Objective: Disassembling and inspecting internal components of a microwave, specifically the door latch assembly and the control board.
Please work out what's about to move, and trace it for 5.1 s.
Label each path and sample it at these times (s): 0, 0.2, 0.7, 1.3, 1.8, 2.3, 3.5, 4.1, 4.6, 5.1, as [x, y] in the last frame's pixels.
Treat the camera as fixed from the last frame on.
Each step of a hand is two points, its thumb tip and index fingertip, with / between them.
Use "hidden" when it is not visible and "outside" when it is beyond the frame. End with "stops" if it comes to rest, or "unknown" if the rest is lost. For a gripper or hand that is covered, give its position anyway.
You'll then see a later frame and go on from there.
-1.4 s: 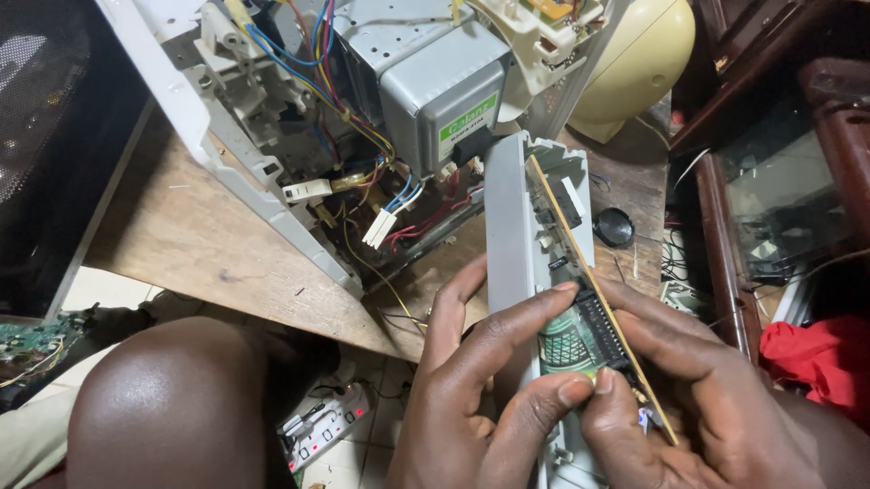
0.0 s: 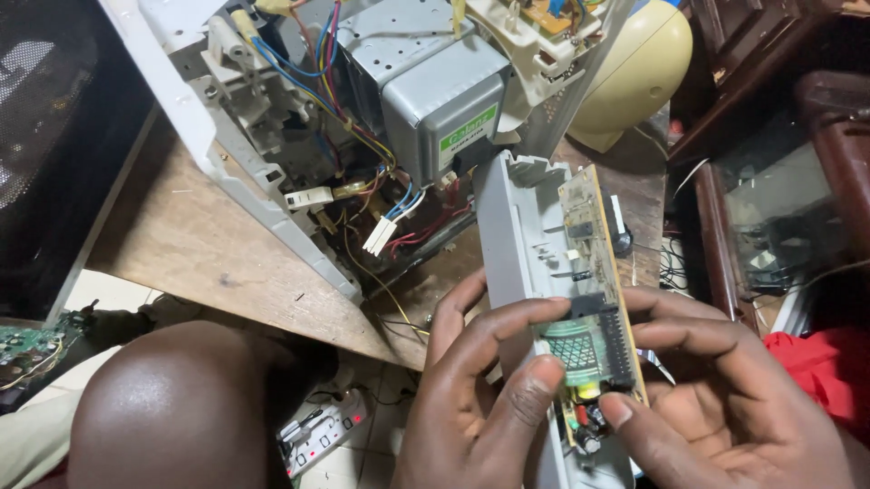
grey plastic control panel housing: [536, 299] [538, 293] [539, 294] [560, 304] [611, 376] [643, 475] [486, 350] [484, 342] [482, 335] [481, 343]
green and tan control circuit board with ribbon cable: [601, 310] [603, 312] [609, 314] [627, 313] [710, 384] outside [453, 312] [459, 311] stops
left hand: [554, 372]/[563, 318] [548, 372]/[555, 319] [546, 373]/[557, 314] [547, 368]/[519, 265] [548, 367]/[528, 290] outside [439, 361]/[434, 318] [443, 359]/[445, 311] [454, 365]/[457, 297] [455, 365]/[458, 304]
right hand: [625, 424]/[639, 349] [627, 432]/[642, 356] [624, 427]/[644, 353] [639, 462]/[643, 290] outside/[716, 376] outside/[595, 475] [509, 287]/[510, 249] [481, 350]/[491, 292] [483, 351]/[496, 305] [481, 349]/[493, 298]

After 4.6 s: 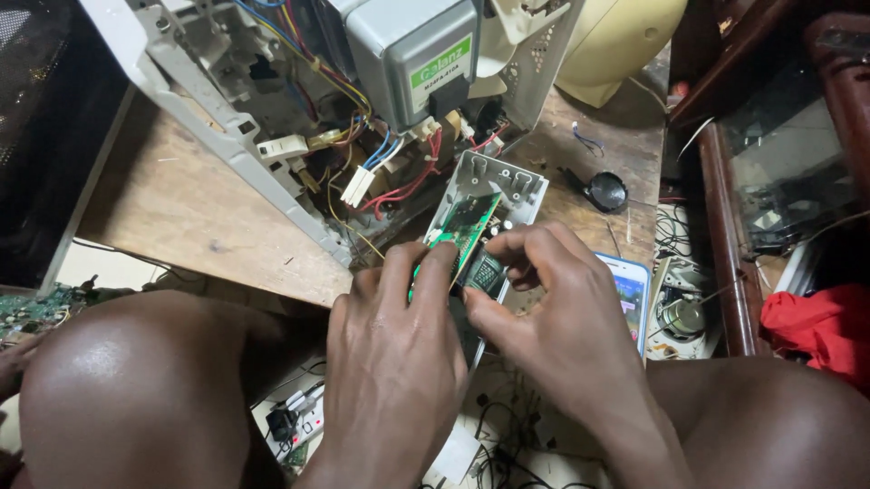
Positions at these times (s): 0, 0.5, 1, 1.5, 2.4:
left hand: [448, 319]/[449, 248] [449, 319]/[450, 255] [450, 331]/[465, 243] [456, 326]/[476, 246] [460, 317]/[459, 247]
right hand: [478, 304]/[490, 257] [475, 302]/[487, 249] [481, 304]/[485, 244] [473, 296]/[489, 252] [494, 311]/[498, 263]

